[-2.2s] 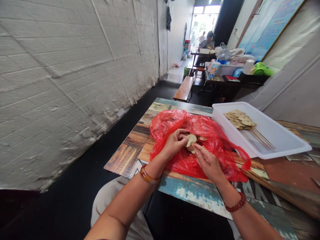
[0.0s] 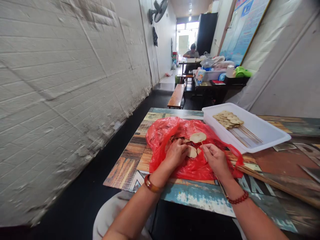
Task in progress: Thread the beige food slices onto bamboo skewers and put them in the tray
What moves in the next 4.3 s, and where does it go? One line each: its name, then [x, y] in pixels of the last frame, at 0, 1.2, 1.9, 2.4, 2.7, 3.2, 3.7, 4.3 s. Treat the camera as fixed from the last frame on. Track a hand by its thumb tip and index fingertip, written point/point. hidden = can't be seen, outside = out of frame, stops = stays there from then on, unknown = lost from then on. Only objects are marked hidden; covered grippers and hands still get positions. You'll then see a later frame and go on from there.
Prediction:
bamboo skewer: [204, 148] [197, 152] [190, 157] stops
beige food slice: [198, 137] [190, 143] [184, 149] stops
left hand: [188, 151]/[189, 152] [178, 139]/[177, 137] [178, 141]/[176, 136] [178, 143]/[178, 136] [177, 143]/[179, 136] [178, 143]/[178, 136] [181, 142]/[179, 136] [177, 140]/[176, 136]
right hand: [203, 147]/[200, 148] [197, 153]/[195, 155] [191, 158]/[188, 158] stops

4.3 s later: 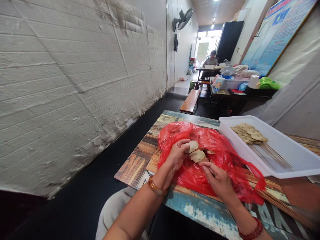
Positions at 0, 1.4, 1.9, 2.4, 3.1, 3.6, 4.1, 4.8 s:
beige food slice: [192, 146] [195, 147] [195, 148] [196, 148] [190, 145] [190, 144] [195, 146] [199, 150]
left hand: [192, 146]/[190, 141] [193, 149]/[194, 145] [192, 148]/[192, 146] [195, 148]/[194, 145] [193, 146]/[194, 145] [192, 144]/[195, 145] [196, 148]/[199, 149] [199, 150]/[200, 154]

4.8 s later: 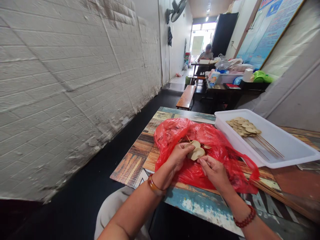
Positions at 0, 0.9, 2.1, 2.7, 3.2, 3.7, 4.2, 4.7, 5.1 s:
bamboo skewer: [201, 160] [220, 155] [212, 154] [212, 152] [206, 161] [201, 163] stops
beige food slice: [198, 154] [216, 144] [209, 145] [208, 145] [201, 155] [196, 158] stops
beige food slice: [195, 145] [214, 136] [206, 138] [205, 137] [197, 147] [191, 151] stops
beige food slice: hidden hidden [190, 143] [193, 145] [186, 141] [181, 137] [183, 138] [184, 138] [187, 140]
left hand: [195, 146]/[196, 149] [192, 143]/[194, 143] [190, 150]/[192, 150] [191, 142]/[187, 143] [187, 141]/[184, 139] [181, 138]/[179, 135] [182, 139]/[181, 137] [184, 139]/[184, 138] [187, 142]/[188, 139]
right hand: [200, 159]/[198, 165] [221, 153]/[216, 154] [214, 153]/[210, 157] [214, 153]/[210, 157] [206, 161]/[202, 162] [202, 165]/[198, 166] stops

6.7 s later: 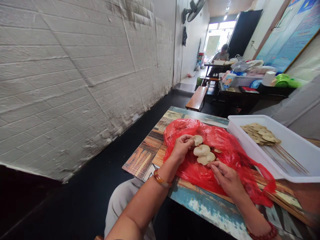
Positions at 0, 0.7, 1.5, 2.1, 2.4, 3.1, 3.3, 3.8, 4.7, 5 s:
bamboo skewer: [211, 165] [210, 165] [210, 164] [210, 163] [208, 161] [207, 161] [207, 161] [210, 163] [233, 164] [230, 164]
beige food slice: [206, 159] [205, 158] [206, 158] [206, 156] [204, 155] [203, 154] [204, 155] [207, 158] [230, 157] [226, 157]
beige food slice: [202, 151] [201, 151] [201, 150] [202, 148] [200, 147] [200, 147] [201, 148] [205, 151] [226, 149] [222, 149]
beige food slice: [197, 140] [198, 141] [198, 141] [200, 141] [196, 139] [197, 140] [199, 141] [207, 141] [223, 141] [217, 142]
left hand: [196, 141]/[194, 139] [198, 142]/[195, 141] [197, 142]/[193, 141] [198, 139]/[198, 140] [200, 142]/[201, 140] [200, 141]/[200, 143] [201, 142]/[202, 145] unknown
right hand: [212, 166]/[207, 167] [212, 166]/[207, 167] [211, 165]/[207, 167] [211, 162]/[207, 166] [209, 163]/[206, 167] [209, 163]/[207, 168] [209, 163]/[207, 168] [209, 162]/[208, 168] [235, 165]/[229, 167] [232, 165]/[226, 168]

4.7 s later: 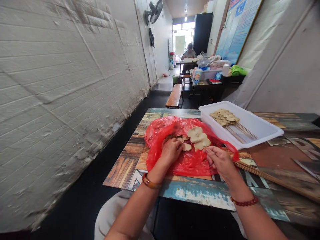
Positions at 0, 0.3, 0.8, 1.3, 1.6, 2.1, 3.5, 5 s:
bamboo skewer: [206, 149] [203, 150] [203, 150] [203, 151] [202, 151] [204, 150] [202, 147] [211, 154]
beige food slice: hidden hidden hidden hidden hidden [182, 145] [179, 140] [188, 148]
left hand: [183, 146]/[184, 146] [182, 149]/[182, 147] [183, 146]/[186, 143] [183, 149]/[184, 148] [181, 149]/[181, 148] [181, 146]/[179, 146] [177, 138]/[176, 142] [190, 151]/[185, 146]
right hand: [206, 150]/[204, 153] [203, 150]/[201, 154] [204, 150]/[202, 155] [203, 150]/[201, 154] [202, 150]/[201, 154] [204, 149]/[202, 153] [202, 146]/[200, 150] [212, 154]/[208, 156]

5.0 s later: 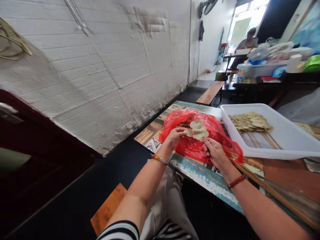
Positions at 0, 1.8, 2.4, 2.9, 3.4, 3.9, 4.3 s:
bamboo skewer: [205, 141] hidden [204, 149] stops
beige food slice: [201, 135] hidden [203, 145] stops
beige food slice: [198, 129] hidden [200, 140] stops
beige food slice: [197, 125] hidden [197, 134] stops
beige food slice: [188, 132] [187, 120] [188, 120] [189, 121] [191, 123] stops
left hand: [188, 133]/[187, 130] [186, 119]/[186, 120] [188, 120]/[187, 121] [189, 121]/[188, 121] [192, 124]/[191, 124] [192, 123]/[192, 126] [189, 122]/[190, 126]

